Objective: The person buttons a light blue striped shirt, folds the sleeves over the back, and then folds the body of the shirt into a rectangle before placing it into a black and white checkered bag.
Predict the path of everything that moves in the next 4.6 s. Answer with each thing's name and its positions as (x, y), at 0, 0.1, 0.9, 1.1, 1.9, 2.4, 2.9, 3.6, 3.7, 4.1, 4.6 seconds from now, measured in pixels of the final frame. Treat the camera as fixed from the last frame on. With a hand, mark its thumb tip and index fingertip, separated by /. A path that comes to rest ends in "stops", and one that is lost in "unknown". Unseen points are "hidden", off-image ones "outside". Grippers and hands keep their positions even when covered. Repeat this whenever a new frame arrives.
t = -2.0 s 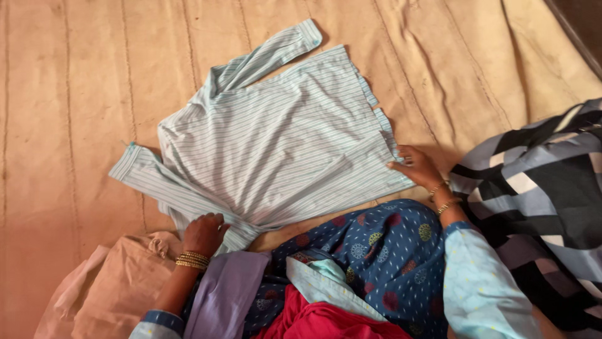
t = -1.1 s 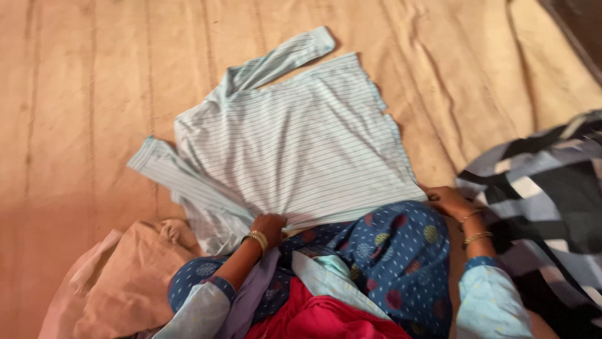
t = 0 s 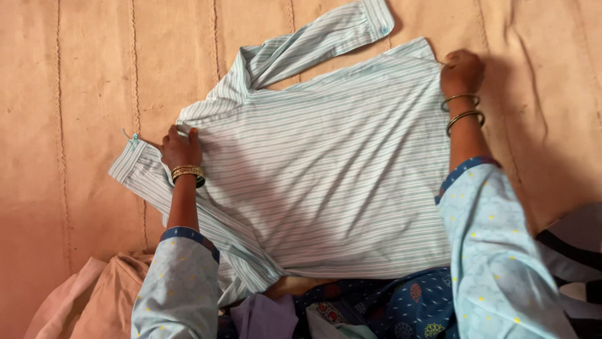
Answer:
light blue striped shirt: (325, 169) (326, 170) (321, 170) (320, 180) (340, 192) (324, 199) (321, 208) (319, 201) (318, 201) (308, 184) (332, 188)
left hand: (194, 130)/(173, 127) (192, 127)/(174, 123) (185, 104)/(163, 106) (168, 154)/(143, 154) (187, 307)/(173, 294) outside/(139, 332) (201, 275)/(196, 272) (201, 235)/(182, 227) (201, 231)/(183, 223) (220, 240)/(183, 223) (288, 254)/(272, 238)
right hand: (443, 64)/(445, 58) (447, 58)/(455, 49) (403, 64)/(413, 53) (413, 78)/(422, 57) (325, 240)/(326, 223) (289, 288)/(283, 272) (272, 306)/(273, 264) outside/(254, 319) outside/(248, 331) (421, 246)/(434, 218) (458, 254)/(468, 242)

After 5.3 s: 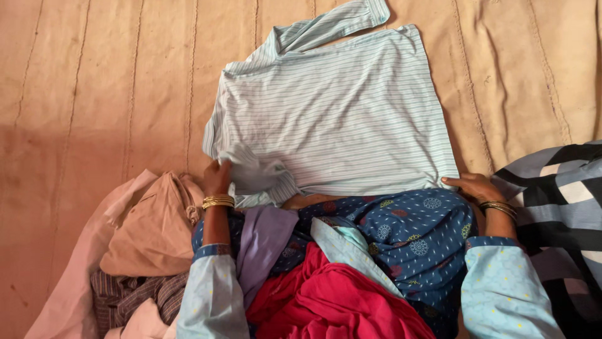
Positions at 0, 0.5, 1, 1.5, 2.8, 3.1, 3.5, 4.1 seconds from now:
left hand: (229, 163)/(228, 166) (180, 150)/(190, 149) (198, 234)/(198, 236) (270, 183)/(262, 173) (277, 206)/(259, 199) (270, 188)/(255, 181) (325, 150)/(314, 129) (312, 117)/(299, 99)
right hand: (443, 179)/(451, 186) (463, 168)/(461, 170) (451, 192)/(455, 180) (449, 191)/(450, 178) (451, 199)/(447, 191) (445, 177)/(450, 168) (328, 153)/(335, 127) (340, 108)/(354, 88)

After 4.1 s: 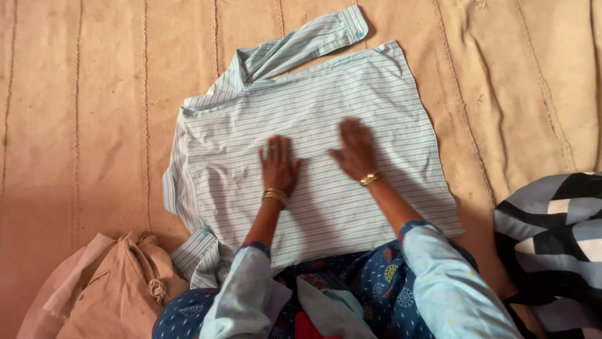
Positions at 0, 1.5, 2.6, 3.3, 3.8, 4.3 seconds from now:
light blue striped shirt: (309, 160) (308, 166) (328, 158) (324, 166) (323, 156) (311, 145)
left hand: (298, 158)/(280, 137) (255, 188)/(241, 163) (214, 246)/(210, 237) (250, 271)/(244, 263) (231, 246)/(228, 237) (209, 180)/(210, 188)
right hand: (329, 149)/(344, 122) (416, 167)/(435, 140) (464, 236)/(457, 224) (465, 239)/(460, 228) (474, 219)/(474, 212) (449, 149)/(449, 147)

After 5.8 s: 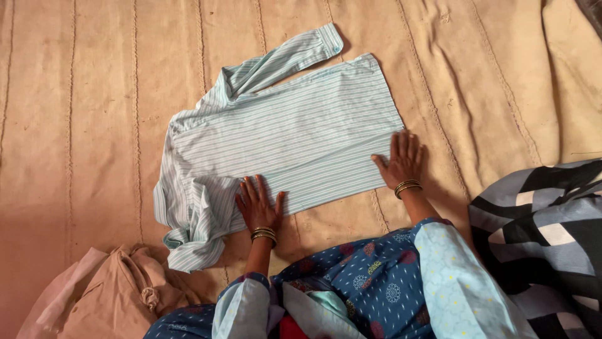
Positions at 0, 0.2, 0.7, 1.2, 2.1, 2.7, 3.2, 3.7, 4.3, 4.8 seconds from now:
light blue striped shirt: (287, 143) (287, 145) (292, 141) (281, 152) (287, 146) (285, 142) (279, 155) (295, 139) (296, 138) (289, 140)
left hand: (282, 193)/(257, 175) (278, 194)/(254, 176) (172, 224)/(156, 241) (299, 217)/(296, 214) (253, 217)/(245, 204) (243, 210)/(238, 196) (235, 206)/(233, 202) (216, 192)/(216, 199) (202, 204)/(199, 204) (196, 208)/(195, 207)
right hand: (371, 155)/(396, 131) (377, 152)/(406, 135) (325, 189)/(334, 171) (318, 174)/(300, 182) (363, 130)/(361, 124) (360, 152)/(371, 140) (375, 126)/(374, 105) (385, 145)/(392, 149) (378, 157)/(390, 142) (386, 158)/(397, 147)

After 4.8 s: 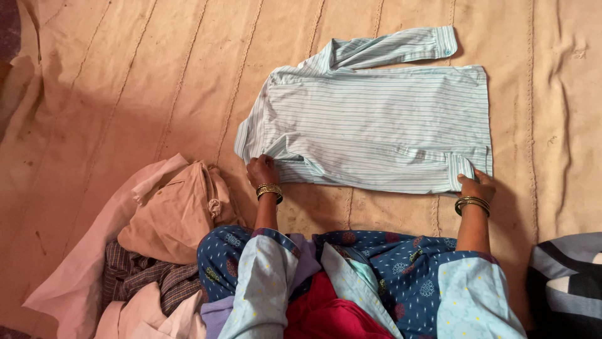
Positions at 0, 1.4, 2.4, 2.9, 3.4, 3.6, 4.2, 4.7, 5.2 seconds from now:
light blue striped shirt: (372, 130) (370, 130) (370, 133) (368, 132) (368, 125) (364, 122) (360, 112) (359, 130) (357, 143)
left hand: (270, 161)/(270, 160) (280, 151)/(280, 162) (312, 153)/(304, 143) (333, 161)/(314, 140) (353, 135)/(343, 114) (351, 113)/(341, 91) (299, 57)/(284, 33) (285, 94)/(280, 87) (279, 139)/(285, 137)
right hand: (459, 178)/(474, 171) (457, 182)/(469, 175) (419, 163)/(435, 150) (417, 157)/(440, 140) (388, 137)/(403, 114) (383, 112)/(399, 89) (454, 56)/(464, 40) (464, 105)/(462, 102) (475, 147)/(466, 135)

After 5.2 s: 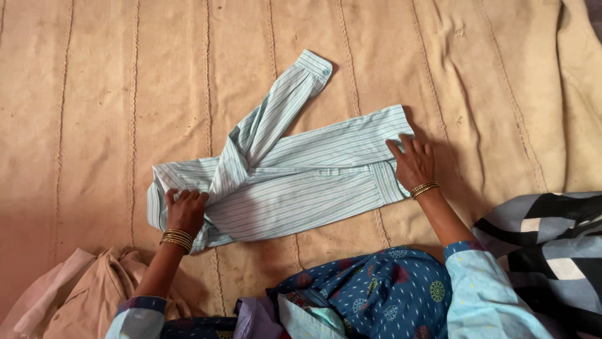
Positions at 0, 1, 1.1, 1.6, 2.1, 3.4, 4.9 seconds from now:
left hand: (198, 204)/(205, 199) (223, 195)/(206, 174) (220, 197)/(207, 178) (207, 196)/(207, 188) (206, 198)/(205, 192) (207, 173)/(208, 174) (218, 162)/(210, 153)
right hand: (402, 157)/(390, 147) (320, 56)/(317, 42) (319, 44)/(313, 38) (399, 100)/(392, 101) (407, 85)/(404, 84) (395, 131)/(387, 117) (348, 122)/(358, 108)

